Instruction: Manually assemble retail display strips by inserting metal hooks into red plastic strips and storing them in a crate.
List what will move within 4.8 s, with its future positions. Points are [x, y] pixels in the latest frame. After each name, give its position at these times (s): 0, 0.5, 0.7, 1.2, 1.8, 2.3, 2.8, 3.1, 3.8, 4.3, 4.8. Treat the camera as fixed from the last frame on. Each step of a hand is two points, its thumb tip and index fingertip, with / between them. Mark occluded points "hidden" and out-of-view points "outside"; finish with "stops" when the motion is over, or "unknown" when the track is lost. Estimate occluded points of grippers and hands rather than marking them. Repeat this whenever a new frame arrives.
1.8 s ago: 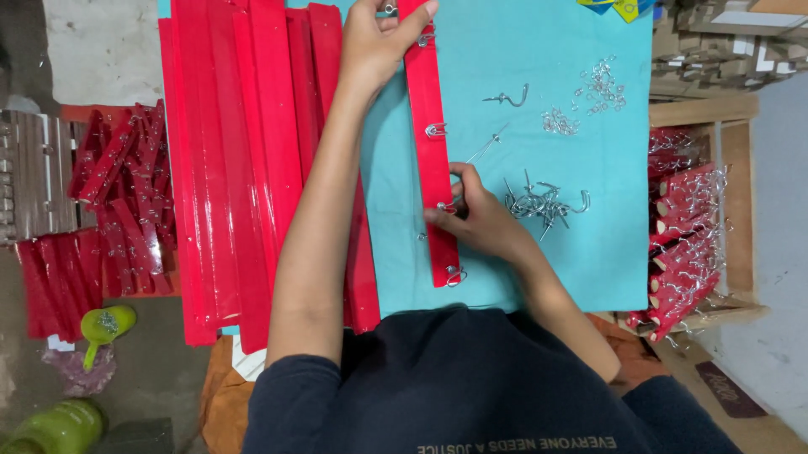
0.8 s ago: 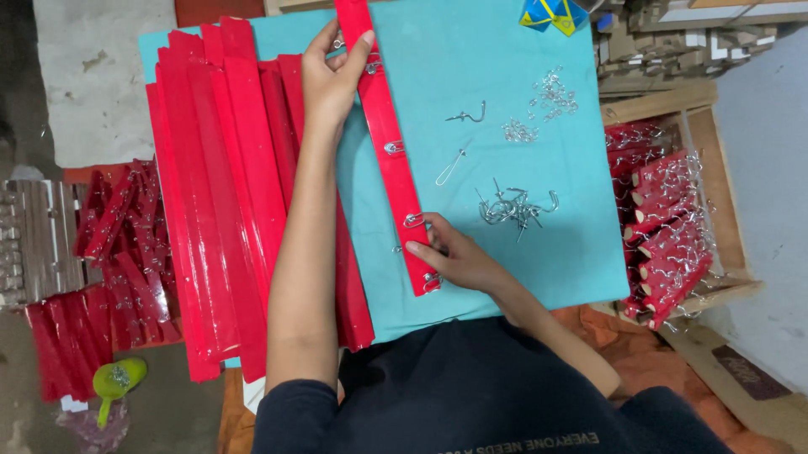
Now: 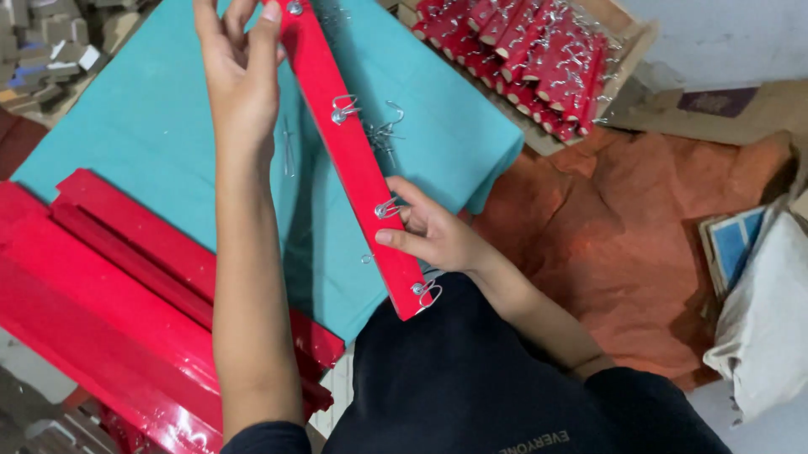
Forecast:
red strip with metal hooks: [341, 116] [519, 24] outside outside outside outside outside hidden hidden hidden hidden
plain red strip: [189, 256] [189, 256] [189, 256] [189, 256] [189, 256] [189, 256] [189, 256] [189, 256] [124, 323] [157, 278] [124, 229]
left hand: [268, 10]/outside [514, 34]/[488, 45] [527, 5]/[492, 18] outside/[454, 1] [465, 26]/[453, 29] [474, 9]/[456, 2] outside [369, 126]/[365, 95] [237, 352]/[219, 330] [244, 339]/[225, 316] [237, 295]/[223, 268]
right hand: [382, 236]/[368, 196] [505, 59]/[504, 55] outside/[493, 4] [463, 8]/[465, 17] outside outside outside [395, 53]/[383, 47] [250, 325]/[202, 287] [252, 262]/[240, 222] [255, 221]/[220, 183]

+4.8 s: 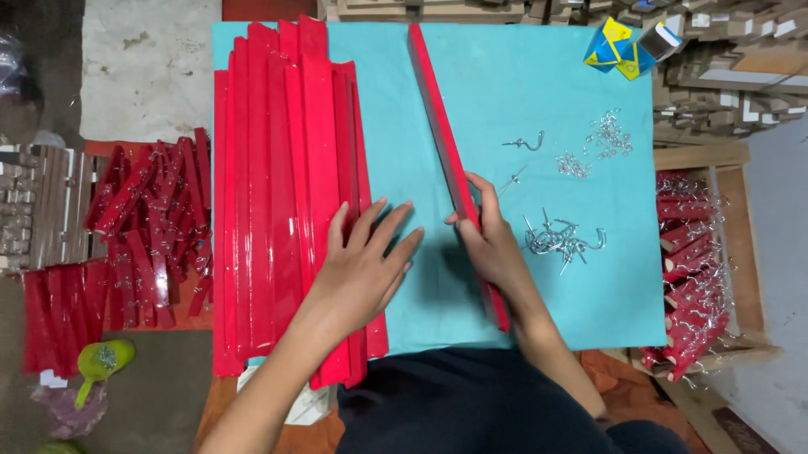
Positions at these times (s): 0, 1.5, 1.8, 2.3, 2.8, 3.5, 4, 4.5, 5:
small metal screw eye: hidden [572, 171] [571, 145] [447, 83] [439, 74] stops
left hand: [406, 262]/[417, 234] [435, 237]/[463, 174] [433, 236]/[461, 177] [431, 237]/[461, 178] [432, 240]/[461, 178] [427, 239]/[461, 178] stops
right hand: [463, 224]/[464, 175] [571, 170]/[576, 168] [573, 143]/[577, 140] [464, 82]/[453, 77] [446, 70]/[442, 72] [443, 87]/[436, 56] [441, 71]/[451, 76] [442, 76]/[433, 71] [446, 79]/[451, 77]

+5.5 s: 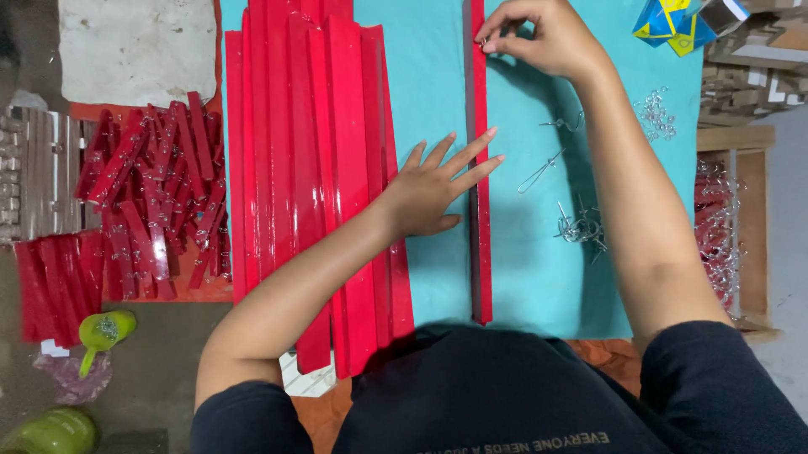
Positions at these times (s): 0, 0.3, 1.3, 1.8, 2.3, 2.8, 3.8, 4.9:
plain red strip: [480, 156] [480, 156] [479, 156] [479, 156] [480, 155] [480, 159] [478, 160] [480, 135]
right hand: [482, 45]/[478, 38] [480, 43]/[488, 50] [482, 33]/[493, 50] [471, 45]/[486, 40] [483, 39]/[473, 34] [480, 40]/[495, 53] [485, 48]/[482, 42] [484, 15]/[494, 28]

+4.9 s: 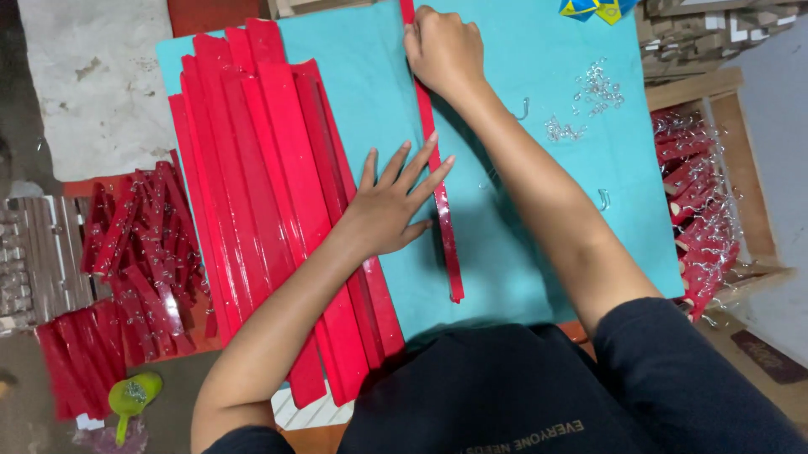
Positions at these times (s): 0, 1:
left hand: [430, 227]/[451, 161] [452, 245]/[446, 151]
right hand: [411, 26]/[424, 36] [590, 86]/[594, 79]

